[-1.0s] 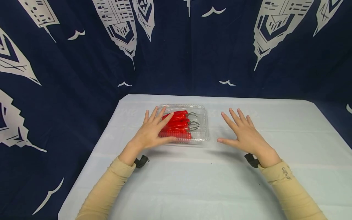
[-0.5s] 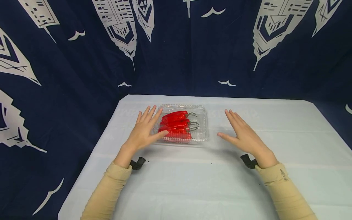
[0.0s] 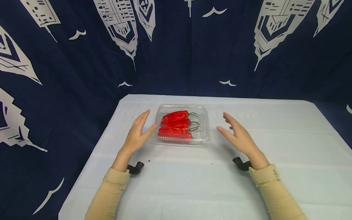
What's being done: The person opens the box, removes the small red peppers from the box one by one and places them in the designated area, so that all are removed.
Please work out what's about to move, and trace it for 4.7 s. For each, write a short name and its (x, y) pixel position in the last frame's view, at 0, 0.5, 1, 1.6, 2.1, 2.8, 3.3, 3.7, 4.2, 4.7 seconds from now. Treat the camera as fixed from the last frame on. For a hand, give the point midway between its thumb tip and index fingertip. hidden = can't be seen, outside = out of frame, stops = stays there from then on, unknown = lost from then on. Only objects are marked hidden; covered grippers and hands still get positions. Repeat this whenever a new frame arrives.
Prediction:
left hand: (156, 118) (151, 122) (153, 129) (157, 133) stops
right hand: (225, 120) (220, 123) (215, 131) (212, 136) (211, 137) (210, 136) stops

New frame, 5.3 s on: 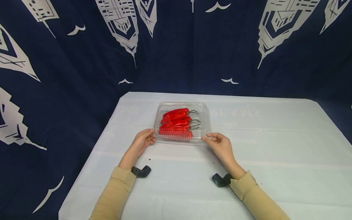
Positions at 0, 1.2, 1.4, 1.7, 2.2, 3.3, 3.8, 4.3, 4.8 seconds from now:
right hand: (208, 137) (207, 142) (202, 142) (190, 142) (175, 143) (165, 140) (162, 134) (158, 134) (158, 135)

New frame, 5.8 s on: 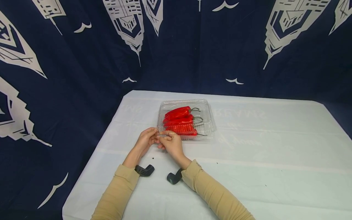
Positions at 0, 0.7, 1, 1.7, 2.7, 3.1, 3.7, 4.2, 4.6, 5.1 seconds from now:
right hand: (163, 135) (162, 134) (163, 134) (163, 134) (166, 132) (171, 131) (183, 128) (195, 121) (204, 117) (213, 116)

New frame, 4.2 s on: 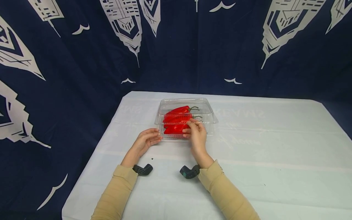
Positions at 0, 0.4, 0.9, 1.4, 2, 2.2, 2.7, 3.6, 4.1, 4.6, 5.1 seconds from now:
clear plastic clamshell box: (186, 119) (186, 119) (186, 119) (185, 118) (186, 118) (185, 118) (185, 117) (184, 113) (185, 113) stops
right hand: (194, 121) (203, 117) (212, 116) (215, 112) (218, 110) (219, 108) (219, 100) (217, 93) (216, 94) stops

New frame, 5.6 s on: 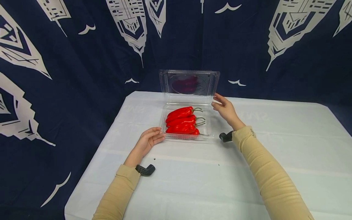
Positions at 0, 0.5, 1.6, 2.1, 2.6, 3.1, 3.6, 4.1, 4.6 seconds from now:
right hand: (217, 98) (217, 100) (217, 106) (213, 111) (206, 114) (202, 117) (199, 120) (197, 124) (195, 126)

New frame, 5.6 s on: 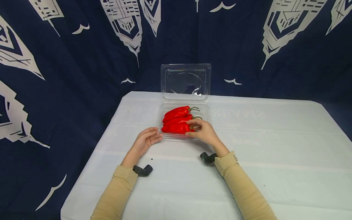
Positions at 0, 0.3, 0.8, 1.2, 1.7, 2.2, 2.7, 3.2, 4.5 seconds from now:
small red pepper: (177, 128) (177, 128) (178, 127) (179, 126) (180, 123) (184, 120) (191, 115) (198, 111) (218, 103)
right hand: (190, 128) (190, 128) (191, 127) (192, 125) (194, 123) (199, 119) (206, 115) (214, 111) (234, 105)

